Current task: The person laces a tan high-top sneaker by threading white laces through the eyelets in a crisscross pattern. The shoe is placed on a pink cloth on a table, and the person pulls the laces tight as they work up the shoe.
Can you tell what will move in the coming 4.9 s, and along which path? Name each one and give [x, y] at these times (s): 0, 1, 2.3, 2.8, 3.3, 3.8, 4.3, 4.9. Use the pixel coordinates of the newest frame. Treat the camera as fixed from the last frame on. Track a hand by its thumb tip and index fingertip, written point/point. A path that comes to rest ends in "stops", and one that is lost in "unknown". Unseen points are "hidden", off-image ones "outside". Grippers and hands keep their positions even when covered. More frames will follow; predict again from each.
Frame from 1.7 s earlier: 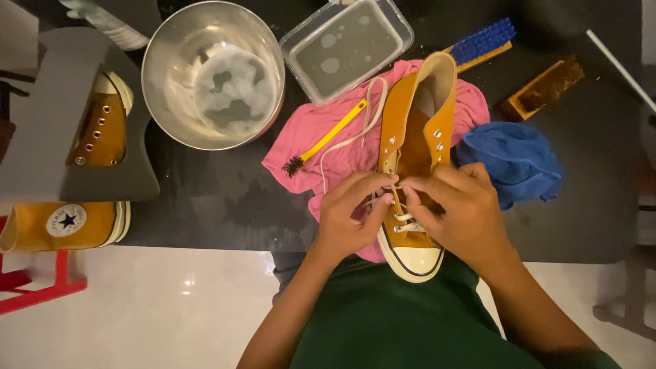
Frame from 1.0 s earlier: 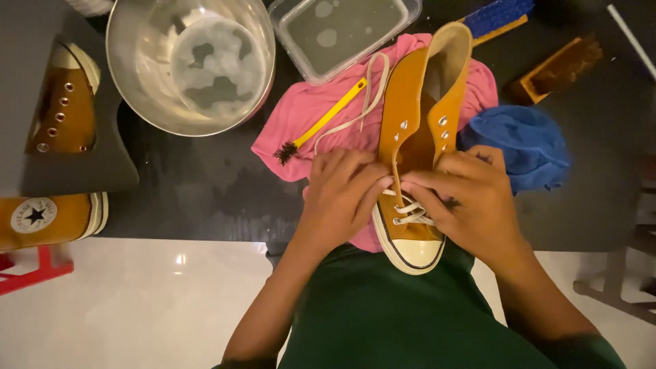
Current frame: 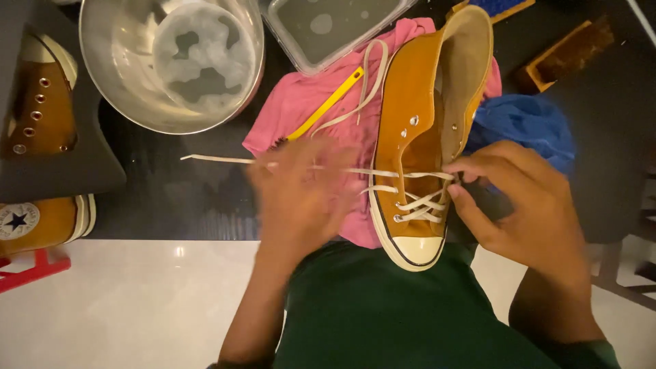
tan high-top sneaker: [424, 144] [428, 133] [420, 146] [416, 168] [416, 168] [416, 168] [435, 154] [448, 134]
white shoelace: [410, 190] [414, 178] [384, 196] [368, 218] [398, 219] [406, 215] [415, 202] [433, 188]
left hand: [345, 174]/[342, 154] [214, 108]/[232, 118] [293, 278]/[285, 281] [323, 346]/[313, 342] [325, 259]/[331, 253] [347, 224]/[343, 197] [441, 178]/[441, 190] [447, 174]/[458, 173]
right hand: [452, 185]/[447, 172] [440, 192]/[452, 192] [413, 183]/[417, 172] [343, 263]/[341, 245] [560, 224]/[575, 185] [446, 194]/[459, 191] [476, 179]/[475, 175] [449, 175]/[461, 178]

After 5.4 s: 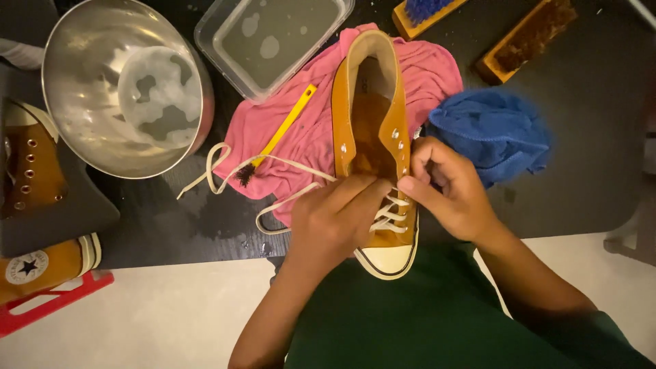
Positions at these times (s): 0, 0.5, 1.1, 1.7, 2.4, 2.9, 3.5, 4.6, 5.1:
left hand: [380, 189]/[392, 182] [377, 185]/[387, 182] [381, 184]/[386, 182] [381, 185]/[387, 181] [380, 191]/[396, 180] [388, 185]/[395, 183] [390, 188]/[396, 183] [390, 196]/[375, 195] [394, 196]/[375, 199]
right hand: [400, 178]/[419, 183] [414, 167]/[411, 179] [410, 174]/[406, 180] [403, 186]/[405, 177] [405, 205]/[417, 174] [407, 195]/[419, 189] [396, 194]/[416, 189] [576, 151]/[562, 148] [417, 194]/[416, 185]

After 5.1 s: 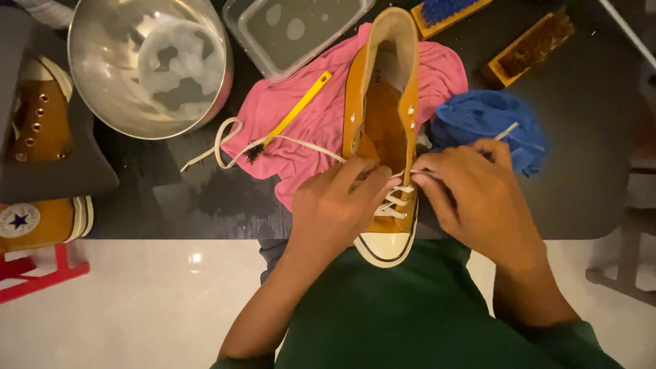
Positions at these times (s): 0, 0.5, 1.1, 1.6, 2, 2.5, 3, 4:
white shoelace: [392, 193] [390, 189] [386, 191] [384, 186] [398, 185] [400, 176] [379, 191] [366, 187]
left hand: [398, 175]/[380, 177] [388, 195]/[368, 171] [309, 174]/[308, 176] [320, 204]/[320, 184] [462, 174]/[490, 155] [474, 203]/[478, 200] [398, 217]/[410, 214] [351, 158]/[351, 147]
right hand: [419, 178]/[419, 170] [553, 130]/[540, 122] [508, 126]/[502, 135] [580, 121]/[575, 108] [552, 143]/[554, 131] [524, 163]/[464, 146] outside/[609, 109] [412, 181]/[377, 176]

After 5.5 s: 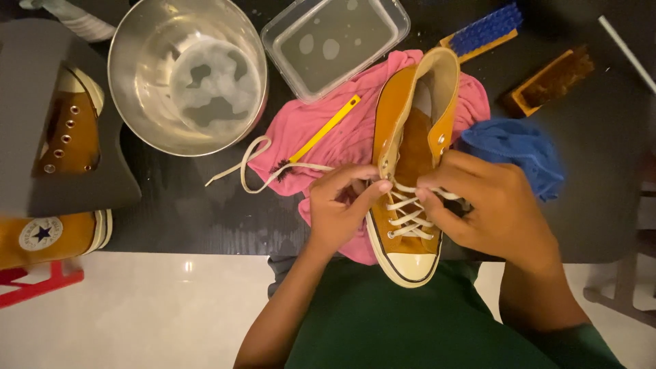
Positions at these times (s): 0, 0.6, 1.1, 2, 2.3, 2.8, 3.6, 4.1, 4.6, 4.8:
left hand: [387, 184]/[384, 176] [385, 180]/[388, 171] [283, 174]/[296, 167] [209, 142]/[218, 129] [325, 171]/[344, 142] [338, 163]/[342, 177] [330, 177]/[336, 173] [345, 199]/[339, 171] [359, 209]/[367, 206] [278, 192]/[296, 195]
right hand: [425, 190]/[422, 191] [415, 189]/[416, 183] [412, 193]/[413, 183] [432, 196]/[425, 168] [429, 200]/[425, 177] [432, 203]/[422, 189] [426, 196]/[410, 182] [410, 193]/[404, 178] [409, 193]/[401, 183] [411, 196]/[403, 184]

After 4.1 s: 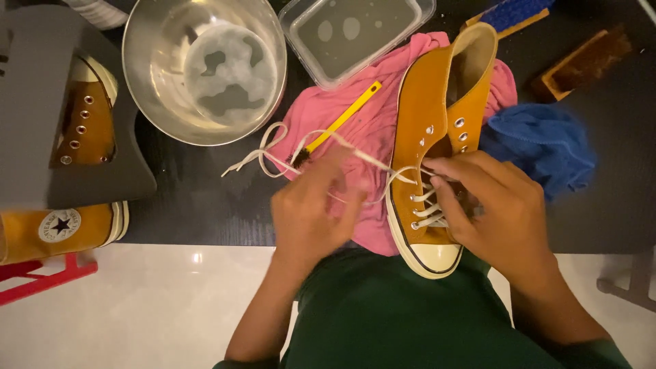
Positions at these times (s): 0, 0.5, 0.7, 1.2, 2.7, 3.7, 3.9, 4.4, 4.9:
white shoelace: [423, 193] [424, 198] [426, 200] [428, 196] [422, 202] [437, 222] [433, 218] [446, 204] [449, 201]
left hand: [365, 187]/[358, 158] [379, 197]/[387, 194] [297, 179]/[315, 183] [345, 205]/[345, 205] [340, 236]/[342, 237] [310, 269]/[303, 244] [366, 277]/[347, 230] [404, 226]/[410, 213] [458, 207]/[449, 203]
right hand: [432, 180]/[426, 164] [432, 180]/[424, 169] [433, 183]/[426, 171] [392, 249]/[398, 259] [370, 311]/[365, 307] [504, 205]/[487, 214] [401, 260]/[413, 241] [416, 232]/[432, 229] [456, 168]/[483, 163]

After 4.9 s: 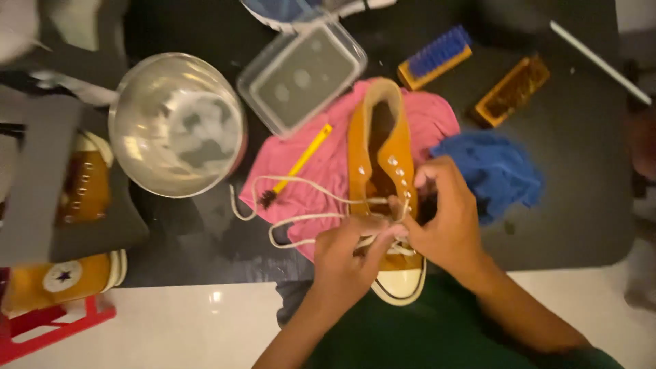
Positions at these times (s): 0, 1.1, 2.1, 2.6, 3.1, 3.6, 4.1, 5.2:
white shoelace: [392, 228] [399, 214] [401, 216] [397, 217] [397, 220] [390, 218] [389, 221] [391, 226]
left hand: [395, 233]/[387, 230] [390, 193]/[399, 192] [394, 199]/[397, 198] [389, 201]/[388, 200] [389, 213]/[392, 202] [343, 192]/[337, 193] [336, 193]/[327, 222] [380, 189]/[356, 178]
right hand: [399, 196]/[420, 190] [416, 192]/[415, 185] [526, 149]/[534, 143] [533, 161]/[534, 172] [418, 200]/[413, 172] [573, 150]/[566, 152] [406, 197]/[418, 202] [518, 259]/[513, 206]

